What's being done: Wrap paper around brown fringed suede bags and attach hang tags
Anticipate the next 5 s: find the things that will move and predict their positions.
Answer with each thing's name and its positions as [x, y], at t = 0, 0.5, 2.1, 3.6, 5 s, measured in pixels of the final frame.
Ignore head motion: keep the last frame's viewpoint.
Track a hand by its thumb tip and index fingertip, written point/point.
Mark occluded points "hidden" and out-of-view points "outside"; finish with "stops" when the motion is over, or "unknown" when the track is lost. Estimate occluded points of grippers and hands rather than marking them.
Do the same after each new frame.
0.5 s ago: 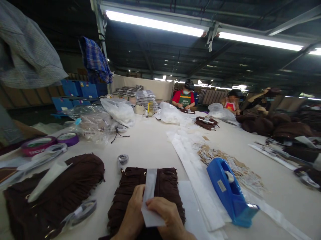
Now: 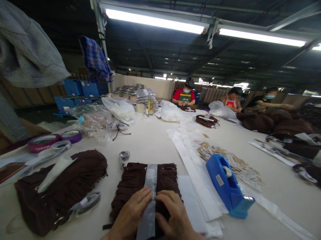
brown fringed suede bag: [148, 195] [148, 196] [150, 188] [147, 194] [149, 192]
translucent white paper strip: [149, 197] [150, 189] [151, 186] [152, 196] [156, 193]
white rectangular padding sheet: [190, 201] [190, 201] [153, 239] hidden hidden
left hand: [142, 204]/[154, 193] [141, 205]/[153, 193] [143, 209]/[158, 197] [134, 228]/[159, 205] [147, 232]/[160, 193]
right hand: [159, 213]/[154, 204] [173, 205]/[169, 204] [141, 236]/outside [159, 232]/[156, 232] [169, 221]/[163, 221]

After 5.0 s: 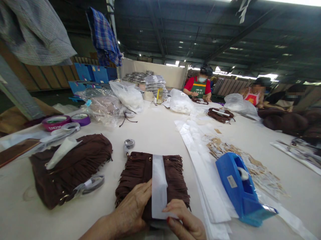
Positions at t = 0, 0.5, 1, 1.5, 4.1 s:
translucent white paper strip: [159, 187] [157, 189] [157, 193] [156, 196] [156, 193]
left hand: [147, 224]/[163, 187] [141, 217]/[154, 182] [134, 220]/[161, 199] [134, 218]/[161, 199] [151, 224]/[161, 215]
right hand: [173, 222]/[165, 220] [157, 233]/[157, 233] outside outside outside

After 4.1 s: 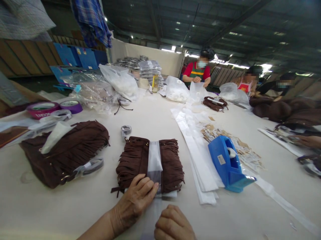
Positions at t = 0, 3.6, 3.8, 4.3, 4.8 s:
translucent white paper strip: [154, 170] [157, 162] [154, 160] [155, 164] [155, 165]
left hand: [150, 194]/[159, 188] [145, 182]/[158, 173] [152, 181]/[158, 172] stops
right hand: [158, 232]/[153, 232] [203, 184]/[203, 192] [166, 168]/[166, 174] [157, 162]/[154, 163] [155, 165]/[156, 157]

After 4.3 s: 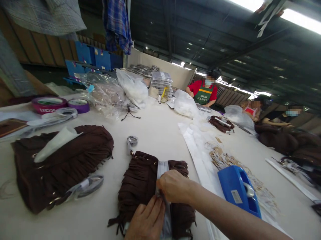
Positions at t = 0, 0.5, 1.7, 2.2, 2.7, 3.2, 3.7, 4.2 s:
brown fringed suede bag: [154, 193] [156, 194] [156, 192] [156, 189] [157, 181] [156, 180] [155, 184] [158, 183]
translucent white paper strip: [164, 193] [164, 195] [164, 186] [164, 186] [166, 167] [162, 169] [162, 169] [167, 172]
left hand: [157, 218]/[164, 206] [158, 219]/[164, 207] [152, 216]/[160, 208] [152, 170]/[161, 166] [155, 166]/[162, 165] [159, 162]/[163, 163] [154, 165]/[158, 161] [164, 164]/[169, 160]
right hand: [165, 190]/[162, 190] [163, 194]/[164, 183] [165, 219]/[158, 208] [170, 208]/[165, 204] [163, 185]/[156, 180] [158, 183]/[152, 182] [159, 185]/[153, 182] [162, 184]/[156, 180]

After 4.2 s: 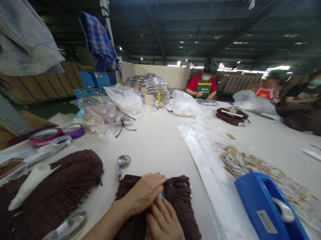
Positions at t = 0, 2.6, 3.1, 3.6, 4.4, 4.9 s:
brown fringed suede bag: [155, 210] hidden hidden [150, 203] stops
translucent white paper strip: [160, 197] hidden hidden hidden [157, 207] [157, 207]
brown hang tag with string: hidden hidden outside hidden outside [142, 218]
right hand: [150, 219]/[144, 212] outside outside outside [141, 224]/[143, 221] [134, 203]/[136, 205]

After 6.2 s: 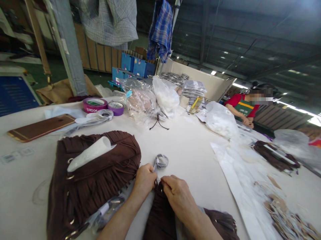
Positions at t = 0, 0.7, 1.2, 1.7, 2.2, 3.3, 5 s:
brown fringed suede bag: [181, 220] [179, 222] [181, 223] [181, 224] [180, 227] [183, 220] [183, 220]
left hand: [153, 176]/[155, 175] [152, 176]/[154, 176] [152, 176]/[154, 176] [152, 176]/[154, 176] [152, 176]/[154, 177] [170, 182]/[171, 173] unknown
right hand: [165, 182]/[161, 190] [165, 183]/[162, 192] [165, 183]/[161, 191] [163, 182]/[159, 188] [162, 182]/[160, 188] [169, 183]/[165, 189] [169, 187]/[170, 197]

